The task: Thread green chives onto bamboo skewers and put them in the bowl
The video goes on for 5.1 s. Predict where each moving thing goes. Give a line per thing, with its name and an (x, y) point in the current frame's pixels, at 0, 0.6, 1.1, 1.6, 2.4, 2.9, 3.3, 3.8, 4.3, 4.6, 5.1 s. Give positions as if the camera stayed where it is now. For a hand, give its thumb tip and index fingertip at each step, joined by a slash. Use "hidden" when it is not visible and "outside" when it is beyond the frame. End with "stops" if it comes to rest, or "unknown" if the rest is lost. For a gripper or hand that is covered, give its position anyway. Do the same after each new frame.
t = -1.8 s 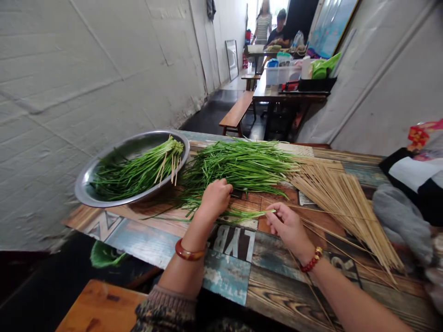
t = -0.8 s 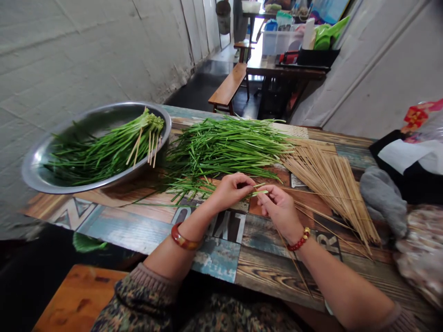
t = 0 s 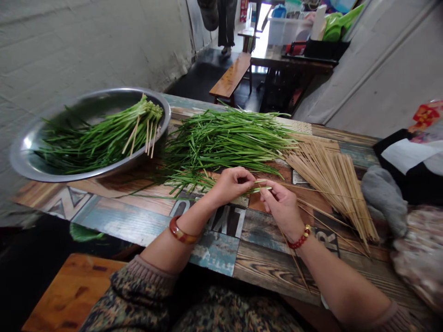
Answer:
bamboo skewer: (283, 236) (284, 237) (283, 237) (284, 239) (283, 243) (282, 234) (278, 228) (272, 234) (275, 238) (281, 235) (280, 236)
small bunch of green chives: (210, 184) (211, 184) (210, 185) (210, 185) (210, 185) (210, 184) (210, 185) (210, 183) (227, 188) (229, 185) (226, 186)
left hand: (256, 183)/(257, 186) (258, 183)/(257, 186) (257, 183)/(257, 188) (257, 185)/(257, 189) (257, 187)/(257, 193) (257, 183)/(256, 190) (259, 181)/(254, 190) (257, 185)/(256, 190) (266, 165)/(269, 161) (269, 169)/(268, 169) (269, 170)/(269, 172)
right hand: (261, 190)/(256, 183) (261, 189)/(256, 183) (260, 189)/(255, 183) (260, 190)/(256, 185) (259, 190)/(263, 186) (265, 186)/(261, 181) (259, 192)/(258, 199) (257, 189)/(257, 198) (262, 191)/(264, 197) stops

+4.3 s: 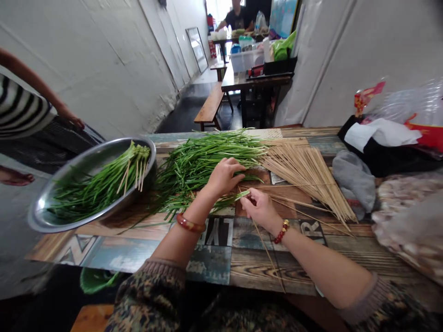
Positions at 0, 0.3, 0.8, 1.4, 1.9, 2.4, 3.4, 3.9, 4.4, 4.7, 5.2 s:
bamboo skewer: (261, 240) (265, 235) (264, 237) (260, 234) (263, 230) (263, 232) (264, 233) stops
small bunch of green chives: (211, 204) (212, 200) (209, 203) (200, 203) (203, 204) stops
single green chive: hidden (212, 178) (210, 183) (199, 193) (203, 197) (200, 196) (198, 195) (198, 196) stops
left hand: (244, 175)/(246, 172) (249, 178)/(248, 179) (248, 179)/(249, 181) (238, 189)/(239, 188) (236, 192)/(240, 195) (233, 188)/(236, 192) (233, 187)/(234, 192) (233, 187)/(234, 192) (234, 188)/(235, 193) (235, 189)/(236, 193) (237, 190)/(239, 191)
right hand: (242, 199)/(245, 204) (245, 197)/(247, 203) (244, 200)/(246, 205) (241, 199)/(242, 204) (241, 196)/(241, 194) (241, 199)/(238, 195) (241, 200)/(234, 192) (241, 199)/(234, 192) (241, 199)/(234, 192) (241, 199)/(235, 193) (243, 198)/(242, 186)

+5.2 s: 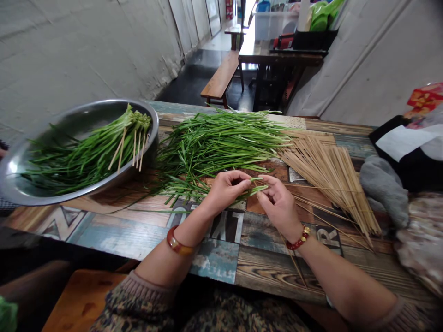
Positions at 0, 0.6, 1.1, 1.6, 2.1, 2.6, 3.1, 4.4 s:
single green chive: hidden hidden hidden hidden (201, 179) (204, 182) (208, 186) (208, 186)
left hand: (254, 183)/(254, 184) (255, 188)/(252, 191) (256, 191)/(251, 192) (254, 192)/(252, 192) (238, 178)/(243, 180) (242, 178)/(244, 178) (247, 181)/(248, 185) (249, 182)/(251, 185)
right hand: (258, 193)/(258, 178) (257, 195)/(257, 175) (255, 193)/(254, 184) (254, 193)/(254, 189) (254, 194)/(254, 189) (254, 194)/(253, 187) (255, 193)/(251, 184) (255, 194)/(249, 185)

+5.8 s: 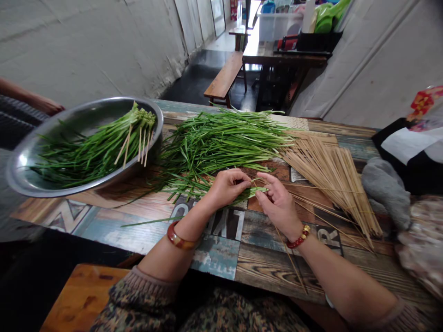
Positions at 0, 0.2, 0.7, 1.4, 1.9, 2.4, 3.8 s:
bamboo skewer: (281, 240) (281, 240) (280, 240) (276, 233) (277, 225) (273, 225) (278, 232)
left hand: (251, 183)/(253, 187) (252, 183)/(253, 187) (253, 183)/(254, 189) (251, 180)/(253, 185) (250, 183)/(252, 186) (257, 185)/(248, 195) (256, 185)/(246, 195)
right hand: (257, 193)/(257, 174) (257, 193)/(257, 177) (256, 192)/(258, 182) (256, 193)/(261, 173) (256, 193)/(255, 192) (256, 191)/(254, 198) (255, 194)/(254, 203)

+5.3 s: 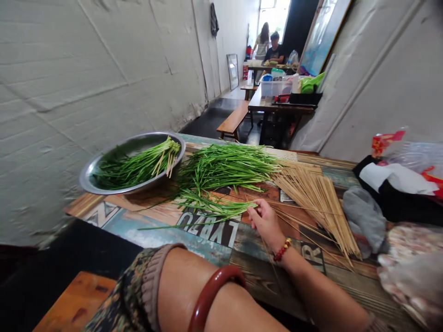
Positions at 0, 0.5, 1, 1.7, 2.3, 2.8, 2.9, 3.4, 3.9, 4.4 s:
bamboo skewer: (266, 247) (267, 250) (274, 273) (269, 256) stops
single green chive: hidden hidden hidden (159, 205) (154, 210) (148, 208) (149, 206) (158, 203) (163, 204) (156, 196)

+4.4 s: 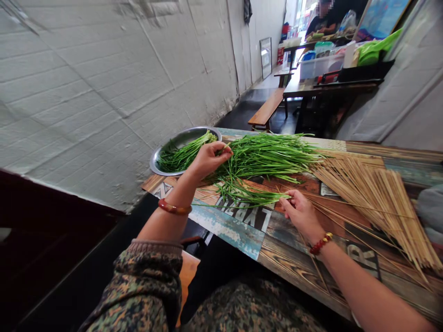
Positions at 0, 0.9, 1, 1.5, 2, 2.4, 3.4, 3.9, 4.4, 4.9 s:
bamboo skewer: (305, 244) (302, 237) (300, 239) (301, 237) (303, 238) (306, 234) (301, 229) (307, 238) (310, 239) (312, 242)
small bunch of green chives: (255, 196) (252, 196) (250, 195) (248, 191) (253, 192) (254, 188) (258, 193) (259, 191) (256, 191) (255, 192)
single green chive: (201, 175) (205, 181) (203, 180) (208, 174) (225, 178) (234, 180) (234, 178) (219, 173) (197, 175) (209, 150)
left hand: (231, 155)/(232, 157) (233, 179)/(232, 183) (228, 177)/(230, 182) (238, 164)/(237, 167) (266, 169)/(269, 172) (275, 179)/(276, 178) (275, 174)/(272, 176) (256, 165)/(255, 162) (220, 171)/(224, 169) (240, 137)/(246, 125)
right hand: (279, 197)/(282, 197) (279, 197)/(280, 196) (278, 195)/(278, 195) (278, 194)/(279, 193) (280, 194)/(280, 194) (283, 190)/(280, 188) (285, 195)/(285, 191) (288, 191)/(289, 189) stops

